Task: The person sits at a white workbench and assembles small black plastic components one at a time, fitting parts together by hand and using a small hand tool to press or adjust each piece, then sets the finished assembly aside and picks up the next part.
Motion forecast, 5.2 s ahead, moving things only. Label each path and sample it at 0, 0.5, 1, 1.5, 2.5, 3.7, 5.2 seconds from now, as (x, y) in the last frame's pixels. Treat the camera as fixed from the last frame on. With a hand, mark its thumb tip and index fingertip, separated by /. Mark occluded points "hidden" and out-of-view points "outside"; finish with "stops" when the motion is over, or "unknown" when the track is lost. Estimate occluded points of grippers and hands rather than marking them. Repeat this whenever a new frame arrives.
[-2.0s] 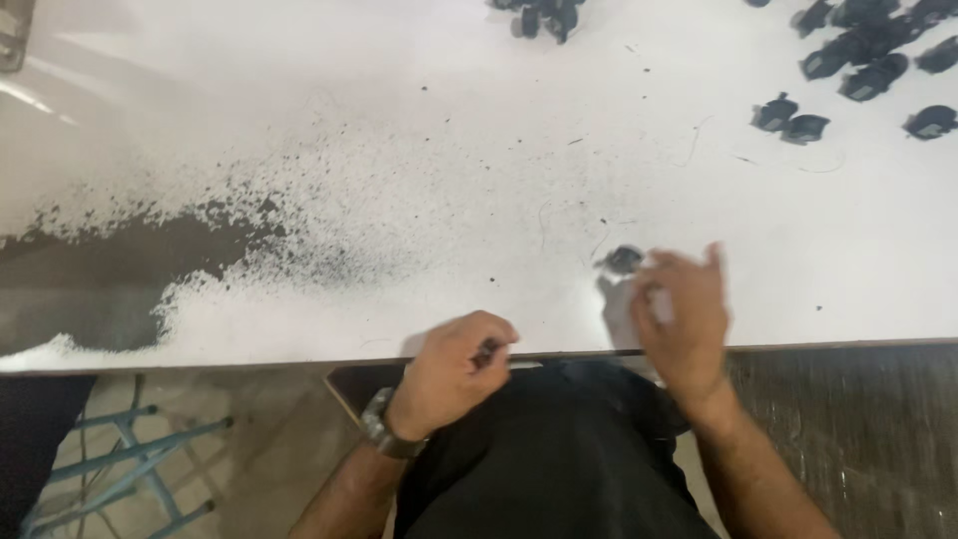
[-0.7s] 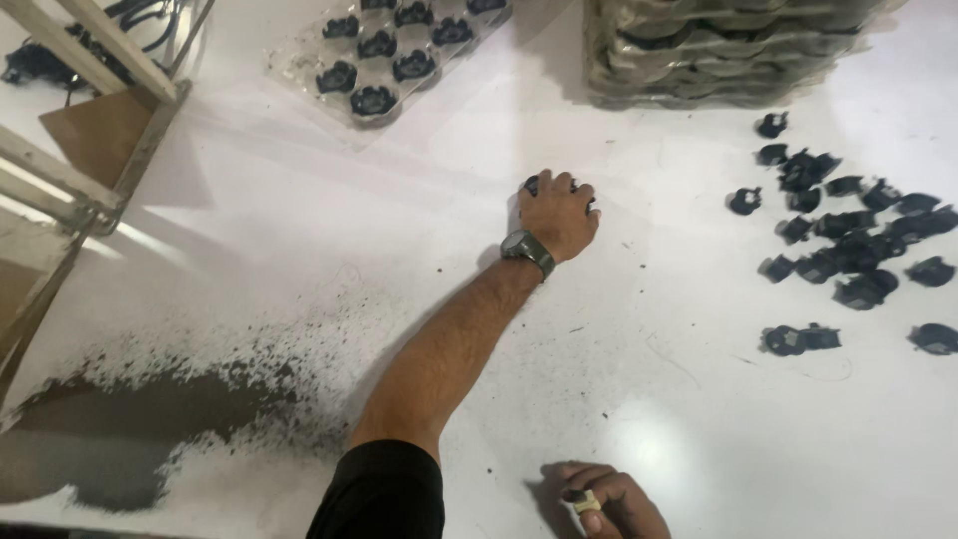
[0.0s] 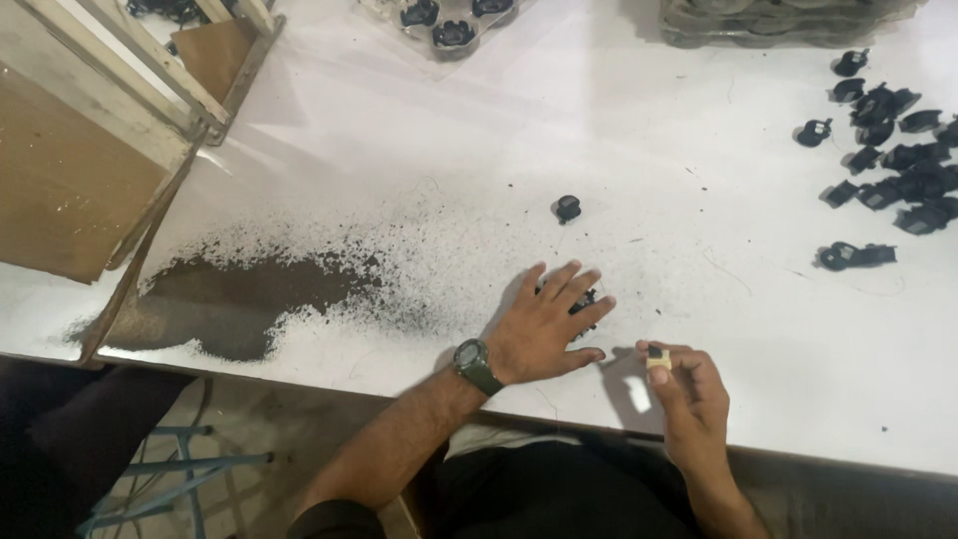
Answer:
small blade tool with taped handle: (657, 358) (654, 354) (600, 372) (613, 372) (627, 431) (617, 456) (626, 385)
black plastic bobbin: hidden (553, 340) (581, 393) (614, 395) (605, 385) (603, 377) (630, 381)
left hand: (595, 350)/(602, 300) (567, 354)/(534, 331) (555, 402)/(549, 385) (570, 415)/(579, 386) (587, 429)/(580, 407) (585, 425)/(584, 412) (591, 407)/(586, 400)
right hand: (657, 369)/(654, 364) (653, 367)/(664, 352) (591, 402)/(592, 388) (592, 419)/(606, 387) (616, 435)/(629, 420) (608, 444)/(612, 437) (598, 429)/(615, 401)

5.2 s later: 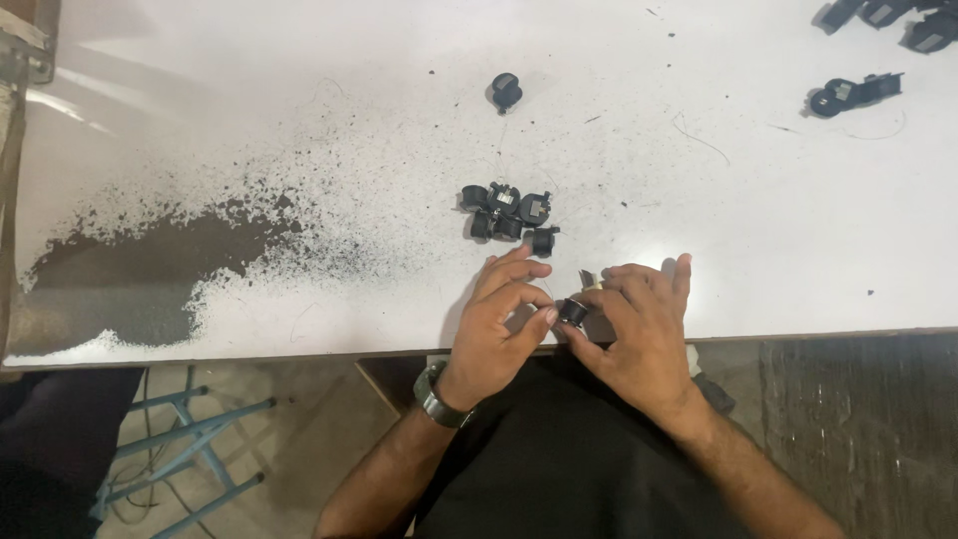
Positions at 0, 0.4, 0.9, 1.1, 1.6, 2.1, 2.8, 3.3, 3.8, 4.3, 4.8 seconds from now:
small blade tool with taped handle: (591, 281) (592, 288) (587, 293) (589, 295) (588, 365) (593, 365) (693, 276) (575, 292) (582, 295) stops
black plastic bobbin: (572, 313) (571, 314) (571, 324) (566, 321) (568, 327) (570, 327) (768, 111) stops
black plastic bobbin: (542, 241) (542, 241) (542, 241) (542, 241) (542, 241) (542, 241) (543, 238) (549, 317) (567, 316) (561, 313) (560, 311)
left hand: (556, 313)/(551, 307) (550, 317)/(547, 311) (556, 323)/(556, 315) (543, 322)/(538, 316) (551, 337)/(543, 330) (555, 337)/(547, 331) (564, 259)/(533, 231) (549, 340)/(551, 293) (577, 325)/(572, 305) (571, 357)/(552, 307) (553, 343)/(554, 334)
right hand: (568, 331)/(582, 301) (566, 333)/(584, 304) (568, 340)/(577, 310) (565, 338)/(578, 309) (577, 362)/(587, 352) (583, 357)/(587, 347) (684, 278)/(691, 266) (566, 340)/(568, 305) (571, 335)/(577, 307) (569, 334)/(582, 306) (571, 335)/(586, 308)

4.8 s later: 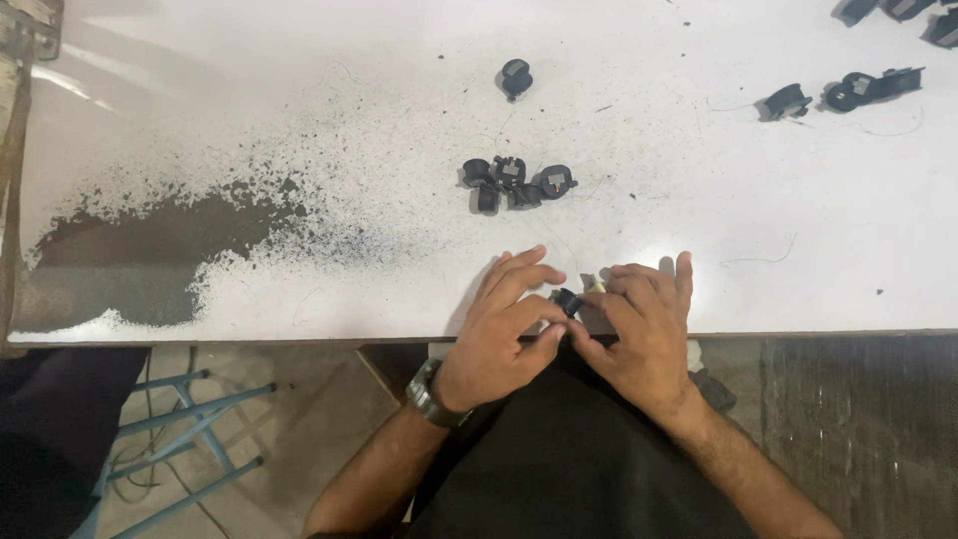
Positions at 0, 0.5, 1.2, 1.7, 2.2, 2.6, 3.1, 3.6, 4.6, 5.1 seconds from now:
small blade tool with taped handle: (594, 284) (598, 284) (612, 303) (591, 339) (589, 344) (588, 345) (588, 351) (602, 305) (588, 284) (603, 305)
left hand: (557, 334)/(559, 325) (562, 328)/(582, 297) (567, 334)/(557, 307) (550, 321)/(550, 308) (552, 331)/(553, 323) (551, 322)/(551, 314) (548, 323)/(551, 317) (548, 323)/(533, 282) (557, 322)/(556, 310) (545, 322)/(539, 313)
right hand: (575, 327)/(591, 300) (577, 323)/(593, 296) (601, 320)/(602, 309) (578, 332)/(585, 318) (576, 333)/(582, 324) (577, 337)/(583, 329) (579, 338)/(582, 339) (597, 329)/(585, 310) (570, 332)/(577, 299) (586, 332)/(590, 317)

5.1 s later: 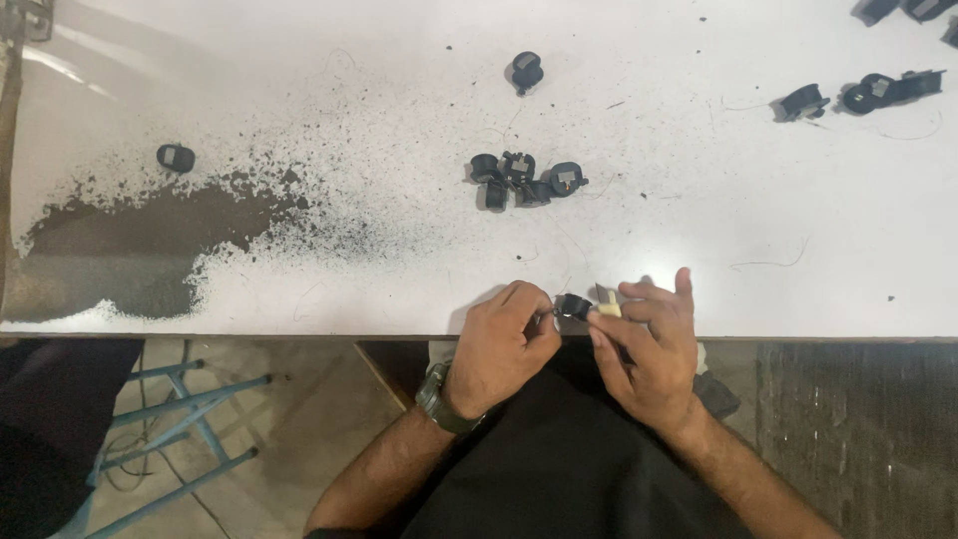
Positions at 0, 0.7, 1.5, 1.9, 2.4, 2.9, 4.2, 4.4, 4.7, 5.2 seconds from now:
small blade tool with taped handle: (608, 304) (597, 352) (669, 276) (605, 315) (614, 282) (626, 276) (609, 342) (607, 353) (607, 345) (629, 282)
black plastic bobbin: (573, 307) (573, 310) (703, 232) stops
black plastic bobbin: (534, 193) (534, 193) (545, 214) (578, 308) (582, 298) stops
left hand: (549, 320)/(543, 311) (555, 326)/(545, 320) (530, 236)/(554, 217) (558, 332)/(572, 319) (597, 353)/(600, 317) (581, 364)/(553, 324) (570, 318)/(571, 308) (571, 319)/(570, 310) (571, 321)/(572, 315) (573, 316)/(565, 278)
right hand: (590, 331)/(594, 315) (584, 342)/(589, 335) (666, 299)/(655, 286) (586, 328)/(585, 302) (595, 322)/(601, 288) (591, 331)/(609, 285) (599, 334)/(606, 327) (597, 340)/(605, 338) (598, 336)/(603, 332) (608, 318)/(617, 291)

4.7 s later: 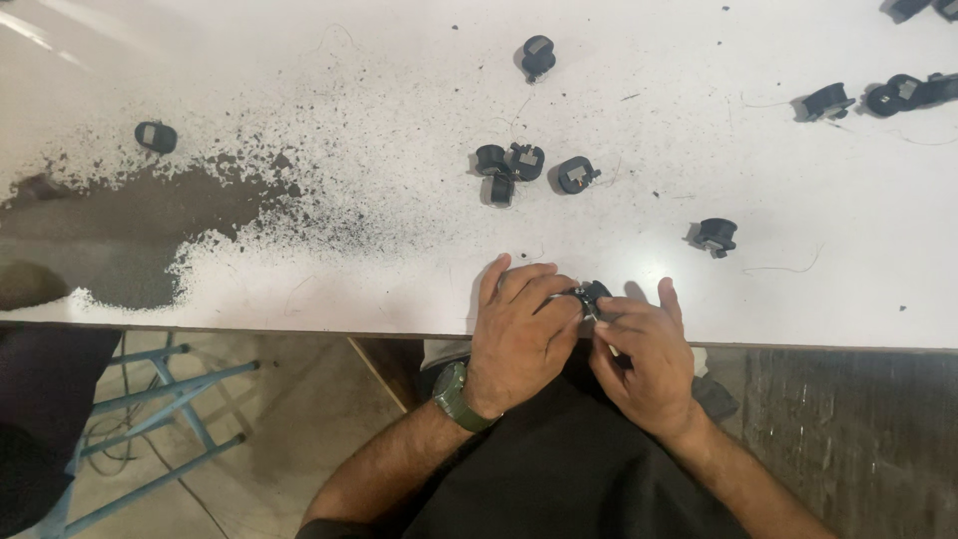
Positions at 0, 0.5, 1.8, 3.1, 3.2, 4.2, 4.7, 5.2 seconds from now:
small blade tool with taped handle: (608, 343) (633, 280) (606, 280) (622, 335) (650, 315) (613, 274) (619, 273) (609, 337)
black plastic bobbin: (593, 298) (591, 292) (591, 305) (608, 299) (634, 274) (688, 234) stops
black plastic bobbin: (576, 175) (576, 175) (576, 175) (576, 175) (576, 175) (581, 293) (590, 296) (592, 296)
left hand: (573, 318)/(574, 312) (574, 313)/(568, 273) (572, 323)/(576, 311) (580, 301)/(573, 288) (574, 277)/(571, 256) (593, 302)/(575, 281) (564, 317)/(562, 306) (571, 315)/(569, 304)
right hand: (598, 333)/(604, 330) (609, 316)/(621, 288) (583, 324)/(596, 296) (615, 323)/(624, 312) (635, 309)/(647, 298) (589, 318)/(599, 283) (592, 319)/(605, 288) (595, 329)/(605, 319)

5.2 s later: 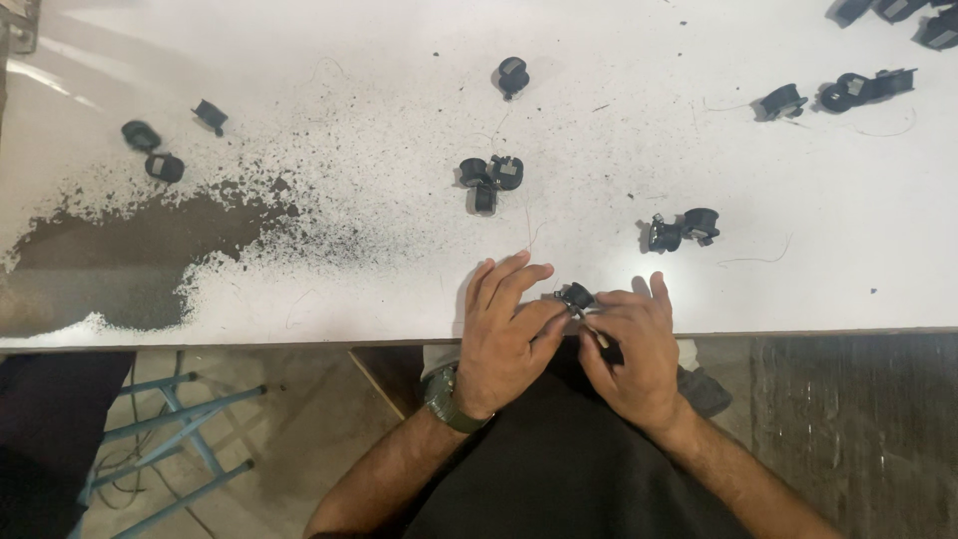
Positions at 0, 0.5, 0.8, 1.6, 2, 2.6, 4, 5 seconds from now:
small blade tool with taped handle: (599, 338) (596, 342) (596, 343) (595, 342) (596, 310) (597, 262) (604, 279) (665, 275)
black plastic bobbin: (576, 298) (578, 298) (577, 298) (575, 298) (569, 293) (572, 287) (575, 306) (643, 248)
left hand: (561, 319)/(559, 309) (570, 321)/(567, 319) (561, 315)/(562, 307) (558, 314)/(563, 303) (550, 310)/(556, 302) (550, 302)/(549, 273) (551, 315)/(543, 311) (514, 243)/(477, 215)
right hand: (586, 332)/(594, 320) (584, 334)/(589, 322) (584, 333)/(587, 323) (583, 329)/(584, 324) (577, 328)/(572, 318) (573, 309)/(586, 272) (585, 325)/(592, 297) (655, 278)/(664, 269)

